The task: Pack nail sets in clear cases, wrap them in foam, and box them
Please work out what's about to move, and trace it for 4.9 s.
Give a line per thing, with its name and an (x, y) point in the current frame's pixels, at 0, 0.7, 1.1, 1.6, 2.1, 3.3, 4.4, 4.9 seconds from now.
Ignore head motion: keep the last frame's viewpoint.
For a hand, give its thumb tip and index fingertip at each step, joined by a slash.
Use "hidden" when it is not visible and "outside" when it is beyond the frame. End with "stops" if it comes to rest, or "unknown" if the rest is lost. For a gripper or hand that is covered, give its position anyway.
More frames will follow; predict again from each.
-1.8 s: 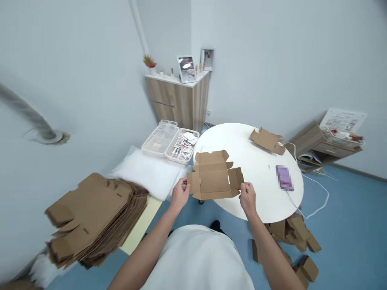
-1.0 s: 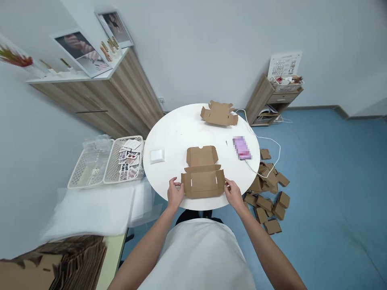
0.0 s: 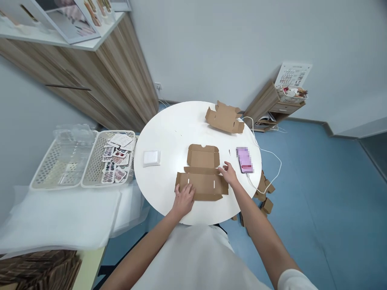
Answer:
brown cardboard mailer box: (203, 179) (202, 175) (202, 179) (199, 184) (195, 181) (195, 181) (196, 184) (196, 185)
left hand: (192, 201)/(197, 190) (196, 194)/(197, 171) (192, 195)/(196, 176) (188, 200)/(186, 176) (176, 193)/(171, 182) (179, 188)/(179, 187) (185, 207)/(183, 179) (191, 210)/(186, 182)
right hand: (220, 168)/(225, 162) (218, 166)/(215, 162) (207, 198)/(208, 174) (208, 201)/(205, 179) (207, 200)/(205, 179) (200, 205)/(201, 178) (216, 194)/(221, 185) (211, 196)/(211, 191)

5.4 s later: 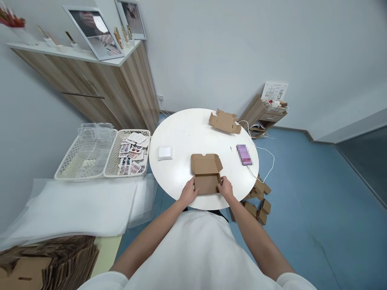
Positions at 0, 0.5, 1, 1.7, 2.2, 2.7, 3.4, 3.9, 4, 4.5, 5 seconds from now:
brown cardboard mailer box: (207, 176) (211, 173) (213, 170) (213, 160) stops
white foam-wrapped nail case: (165, 152) (165, 152) (165, 152) (165, 152) (165, 152) (165, 152) (166, 154) (202, 157) (209, 159) (214, 165) (214, 165)
left hand: (197, 189)/(194, 176) (200, 183)/(196, 173) (204, 183)/(198, 178) (205, 177)/(201, 170) (187, 174)/(182, 171) (163, 160)/(155, 154) (160, 158)/(160, 152) (195, 164)/(194, 156) (203, 166)/(202, 159) (212, 175)/(209, 166) (212, 178)/(213, 172)
right hand: (221, 185)/(220, 181) (222, 181)/(224, 177) (227, 178)/(224, 177) (229, 169)/(224, 169) (223, 169)/(223, 167) (173, 157)/(176, 154) (172, 157)/(173, 154) (208, 161)/(207, 158) (215, 165)/(214, 161) (221, 171)/(217, 166) (219, 174)/(216, 174)

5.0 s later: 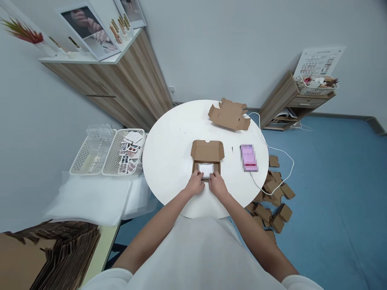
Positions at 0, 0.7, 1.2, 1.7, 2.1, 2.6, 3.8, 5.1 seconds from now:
brown cardboard mailer box: (207, 160) (207, 160) (207, 160) (204, 164) (204, 175) (203, 179) (194, 181) (189, 183)
left hand: (202, 184)/(206, 177) (202, 183)/(205, 174) (183, 151)/(188, 154) (180, 157)/(192, 158) (179, 166)/(191, 169) (191, 185)/(187, 179) (179, 181)/(181, 178) (175, 181)/(177, 175)
right hand: (211, 181)/(209, 179) (212, 182)/(208, 176) (228, 151)/(223, 154) (226, 156)/(218, 156) (228, 163)/(217, 166) (216, 183)/(219, 180) (206, 180)/(208, 187) (202, 183)/(203, 176)

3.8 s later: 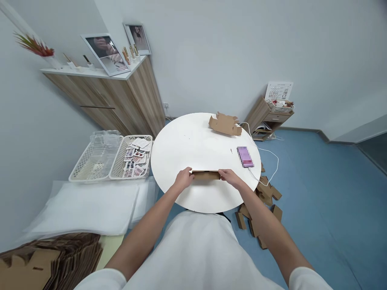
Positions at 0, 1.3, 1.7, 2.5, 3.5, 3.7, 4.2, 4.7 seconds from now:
brown cardboard mailer box: (206, 175) (201, 177) (200, 178) (207, 181) (224, 180) (245, 184) (290, 202) (295, 190)
left hand: (192, 176)/(193, 174) (190, 175)/(189, 173) (189, 179)/(189, 174) (198, 187)/(192, 178) (213, 186)/(212, 176) (235, 189)/(230, 178) (284, 206)/(280, 194) (286, 200)/(278, 190)
right hand: (218, 171)/(219, 178) (214, 175)/(213, 171) (214, 181)/(213, 173) (222, 195)/(228, 187) (236, 192)/(237, 182) (258, 196)/(259, 187) (301, 217)/(302, 215) (300, 213)/(302, 210)

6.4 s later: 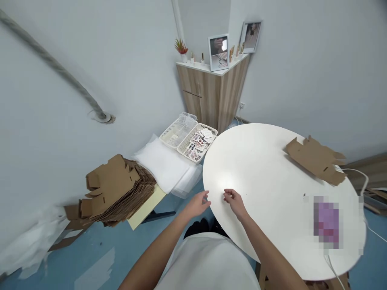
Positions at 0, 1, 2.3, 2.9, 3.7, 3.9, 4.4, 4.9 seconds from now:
card of pink press-on nails: hidden (194, 154) (197, 150) (225, 185) (259, 217) (256, 215) (245, 202) (220, 177)
left hand: (210, 203)/(209, 192) (191, 153)/(194, 150) (192, 148)/(194, 147) (223, 178)/(226, 179) (251, 220)/(259, 204) (249, 218)/(255, 202) (237, 206)/(243, 191) (212, 180)/(216, 172)
right hand: (225, 193)/(223, 191) (194, 158)/(194, 152) (198, 149)/(200, 150) (232, 187)/(232, 188) (268, 232)/(271, 216) (263, 231)/(268, 213) (251, 216)/(254, 201) (224, 185)/(227, 174)

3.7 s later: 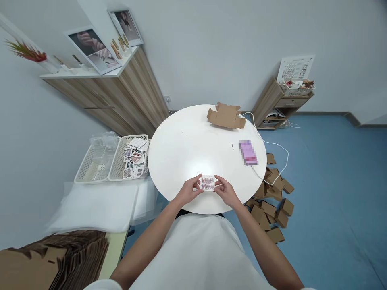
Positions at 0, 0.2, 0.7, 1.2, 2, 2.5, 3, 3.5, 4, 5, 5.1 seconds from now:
card of pink press-on nails: (207, 183) (206, 183) (195, 180) (170, 174) (163, 170) (160, 165) stops
left hand: (202, 190)/(203, 174) (201, 190)/(201, 174) (190, 188)/(189, 173) (163, 181)/(164, 172) (157, 177)/(158, 169) (155, 173)/(155, 164) (156, 174)/(155, 164) (158, 175)/(154, 167) (149, 197)/(148, 192) (86, 206)/(88, 199) (86, 197)/(88, 191)
right hand: (215, 189)/(214, 176) (214, 191)/(212, 175) (203, 187)/(201, 174) (175, 178)/(174, 167) (165, 174)/(169, 166) (161, 169)/(166, 161) (161, 172)/(166, 160) (159, 176)/(166, 162) (169, 183)/(170, 177) (108, 184)/(110, 179) (108, 177)/(107, 172)

